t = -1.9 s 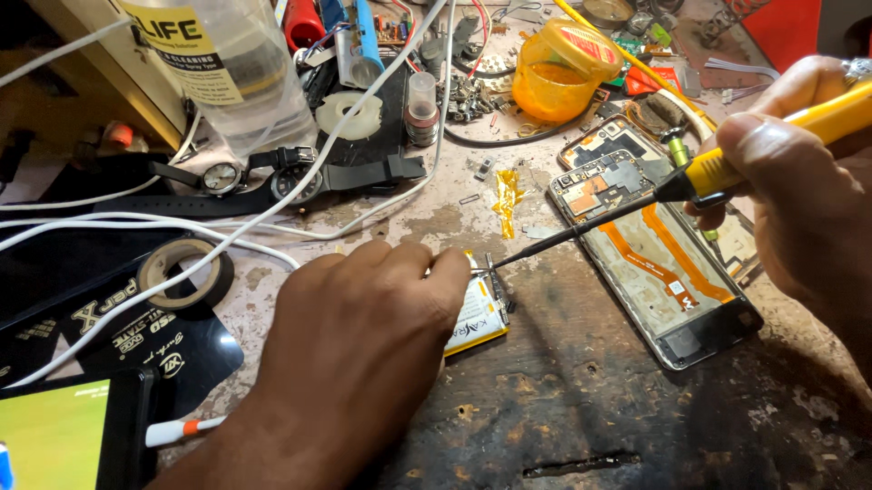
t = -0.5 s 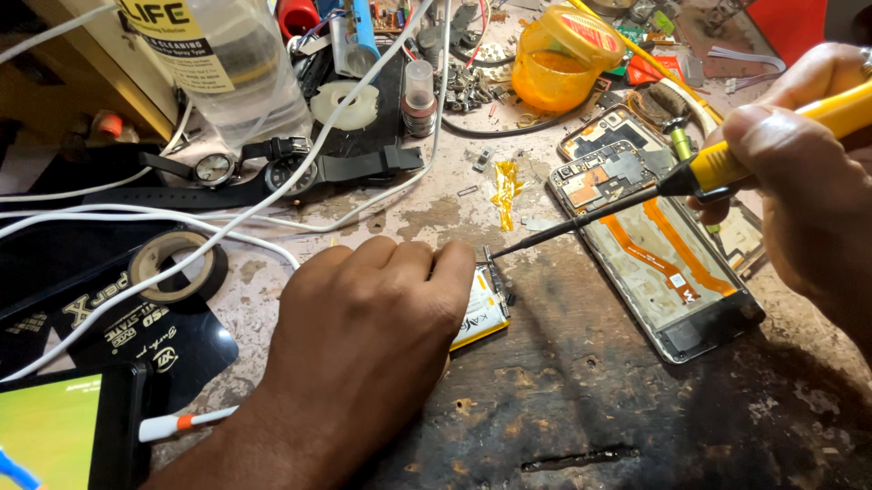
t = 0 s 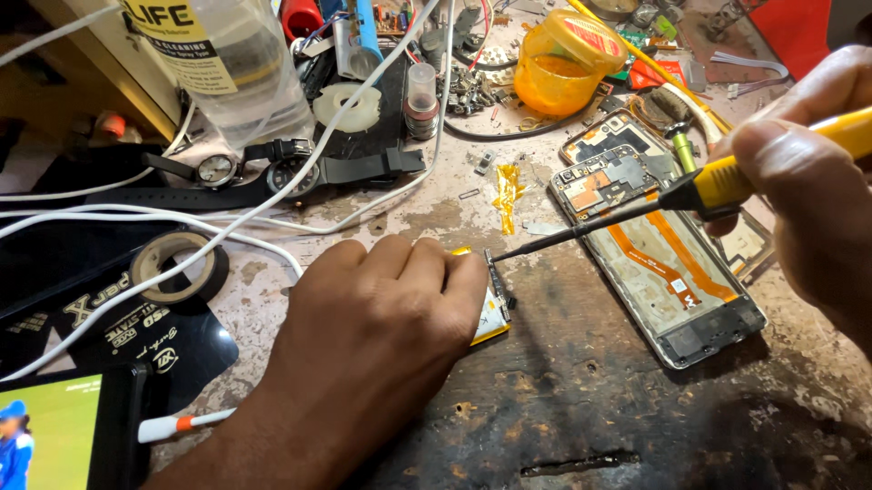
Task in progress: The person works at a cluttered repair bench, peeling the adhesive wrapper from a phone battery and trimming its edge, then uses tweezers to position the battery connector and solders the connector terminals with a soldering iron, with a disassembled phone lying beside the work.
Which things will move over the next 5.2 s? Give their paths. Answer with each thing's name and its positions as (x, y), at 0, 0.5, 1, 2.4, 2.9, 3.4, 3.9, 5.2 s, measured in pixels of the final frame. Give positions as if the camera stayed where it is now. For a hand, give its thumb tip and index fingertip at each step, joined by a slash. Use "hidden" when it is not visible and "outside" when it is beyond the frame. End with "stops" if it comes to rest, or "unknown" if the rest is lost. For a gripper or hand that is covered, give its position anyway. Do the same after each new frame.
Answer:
left hand: (439, 297)/(432, 301) (446, 295)/(440, 287) (445, 298)/(440, 286) (438, 290)/(431, 289) (431, 268)/(434, 236) (420, 287)/(410, 289) (412, 286)/(406, 281) (421, 284)/(415, 277)
right hand: (760, 138)/(764, 154) (763, 142)/(768, 160) (754, 141)/(764, 146) (756, 133)/(777, 142) (762, 134)/(772, 149) (766, 126)/(769, 142) (763, 123)/(770, 145) (751, 122)/(760, 120)

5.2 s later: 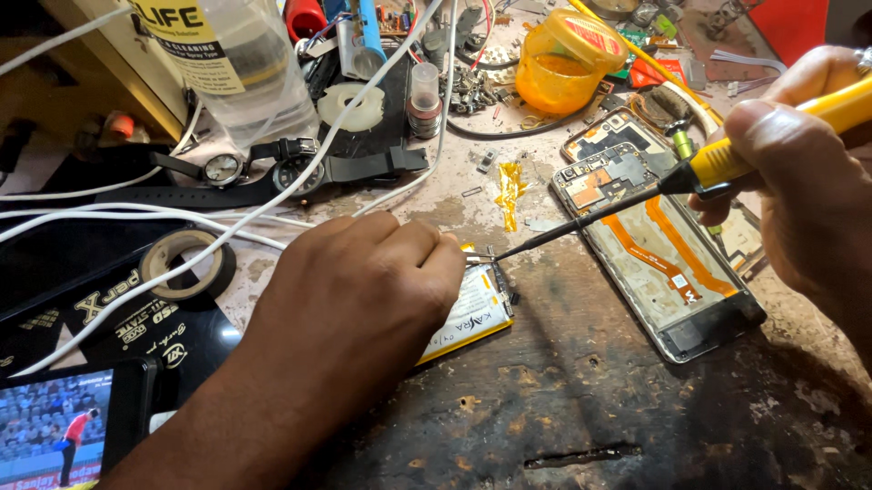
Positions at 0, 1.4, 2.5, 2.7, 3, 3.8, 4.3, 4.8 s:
yellow soldering iron: (715, 163) (714, 161) (780, 119) (773, 123) (792, 162) (769, 212) (767, 203) (777, 195)
metal tweezers: (469, 257) (478, 260) (424, 225) (412, 229) (453, 270) (471, 302) (463, 285) (450, 275)
left hand: (424, 281)/(419, 275) (430, 286)/(416, 296) (375, 242)/(384, 247) (364, 242)/(367, 248) (425, 287)/(422, 285) (424, 319)/(418, 319) (501, 370)/(470, 252) (485, 348)/(473, 237)
right hand: (750, 119)/(760, 118) (748, 115)/(763, 121) (837, 77)/(801, 117) (832, 83)/(810, 111) (833, 95)/(805, 137) (818, 142)/(807, 180) (795, 150)/(785, 171) (781, 155)/(791, 150)

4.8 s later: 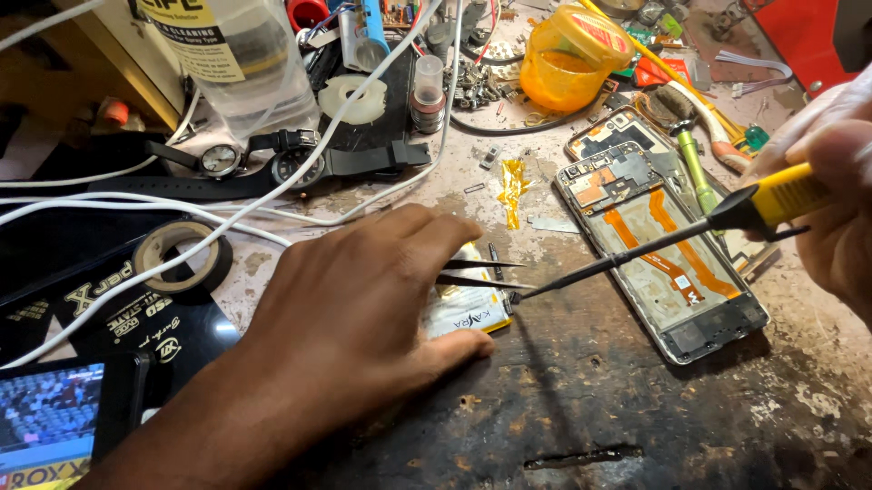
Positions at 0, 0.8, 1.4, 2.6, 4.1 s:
yellow soldering iron: (779, 197) (714, 177) (703, 162) (650, 190) (641, 183)
white phone battery with yellow edges: (455, 302) (499, 256) (489, 235) (510, 233) (511, 240)
metal tweezers: (450, 272) (443, 233) (446, 238) (489, 299) (510, 328)
left hand: (484, 347)/(473, 234) (536, 310)/(472, 214) (527, 289)/(453, 205) (536, 296)/(470, 248) (526, 317)/(485, 251)
right hand: (785, 158)/(794, 153) (587, 270)/(678, 206) (645, 235)/(705, 169) (591, 291)/(633, 186) (572, 263)/(609, 177)

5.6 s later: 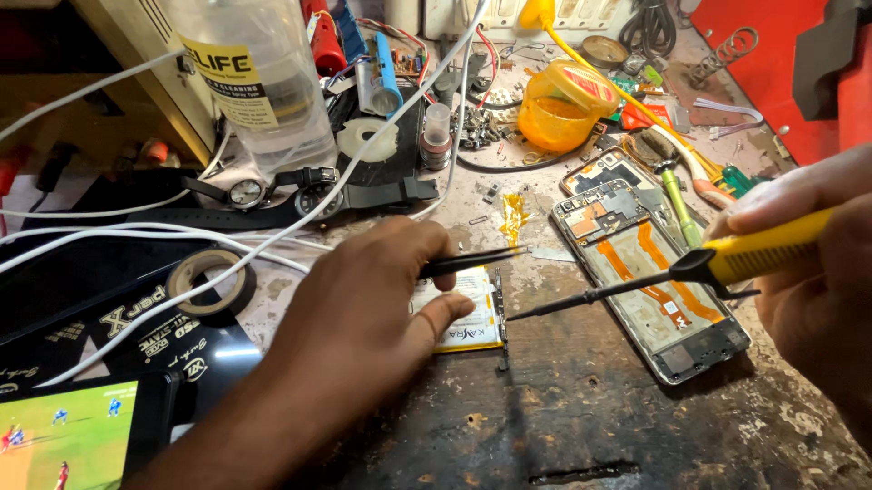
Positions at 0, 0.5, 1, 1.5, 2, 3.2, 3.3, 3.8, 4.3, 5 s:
yellow soldering iron: (736, 259) (723, 261) (758, 236) (738, 255) (738, 261) (754, 256) (746, 258) (733, 250) (740, 239) (743, 236)
metal tweezers: (452, 263) (433, 230) (439, 225) (444, 275) (464, 296) (476, 306) (478, 306) (482, 308) hidden hidden
left hand: (461, 309)/(436, 270) (448, 251)/(421, 229) (465, 266)/(427, 238) (430, 295)/(439, 273) (412, 306)/(443, 305) (426, 317)/(441, 316) (427, 317)/(443, 317) (433, 319)/(438, 329) (451, 317)/(452, 327) (456, 316)/(458, 323)
right hand: (865, 210)/(770, 217) (863, 218)/(774, 243) (835, 187)/(782, 215) (866, 193)/(771, 221) (863, 203)/(769, 229) (842, 230)/(770, 222) (851, 208)/(773, 231) (834, 201)/(758, 217) (816, 194)/(766, 220) (799, 187)/(763, 210)

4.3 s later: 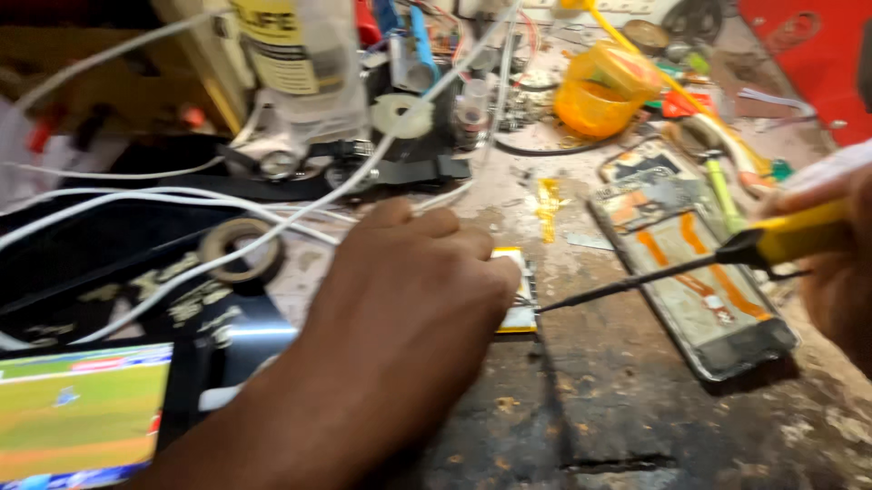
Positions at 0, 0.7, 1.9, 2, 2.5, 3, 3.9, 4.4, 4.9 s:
yellow soldering iron: (777, 240) (779, 237) (784, 237) (782, 239) (777, 239) (759, 235) (711, 174) (707, 179) (733, 210)
metal tweezers: hidden hidden hidden hidden (522, 215) (485, 305) (520, 253) (443, 235) (467, 305)
left hand: (476, 302)/(477, 312) (482, 301)/(482, 308) (475, 309)/(476, 316) (475, 300)/(480, 305) (469, 259)/(484, 214) (510, 343)/(532, 298) (541, 263)/(556, 190) (516, 276)/(512, 258) (510, 340)/(534, 293)
right hand: (865, 195)/(805, 221) (845, 188)/(802, 211) (825, 202)/(811, 218) (824, 205)/(814, 220) (822, 206)/(820, 219) (815, 186)/(830, 203) (738, 117)/(773, 136) (728, 126)/(753, 147) (777, 144)/(806, 165)

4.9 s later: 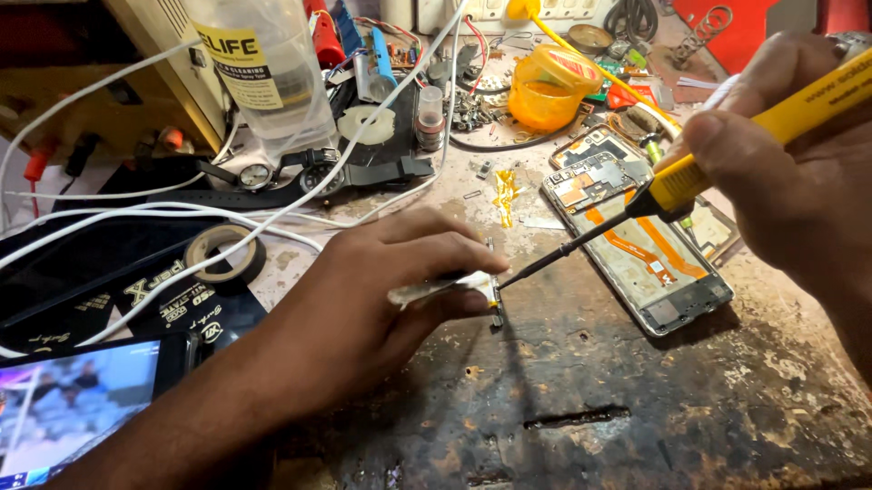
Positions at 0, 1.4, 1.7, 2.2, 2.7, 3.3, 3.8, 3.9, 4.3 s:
yellow soldering iron: (676, 184) (674, 177) (674, 175) (672, 175) (667, 169) (672, 172) (679, 168) (681, 165) (674, 170)
metal tweezers: (436, 286) (423, 380) (423, 382) (424, 451) (486, 314) (482, 303) (425, 471) stops
left hand: (479, 315)/(496, 269) (447, 359)/(437, 353) (444, 359)/(439, 346) (465, 382)/(464, 365) (476, 398)/(458, 389) (468, 397)/(461, 369) stops
right hand: (704, 120)/(733, 137) (706, 117)/(738, 129) (709, 122)/(730, 130) (707, 116)/(734, 132) (698, 110)/(725, 124) (714, 113)/(738, 119) (728, 102)/(737, 127) (734, 103)/(737, 121) (722, 109)/(735, 131)

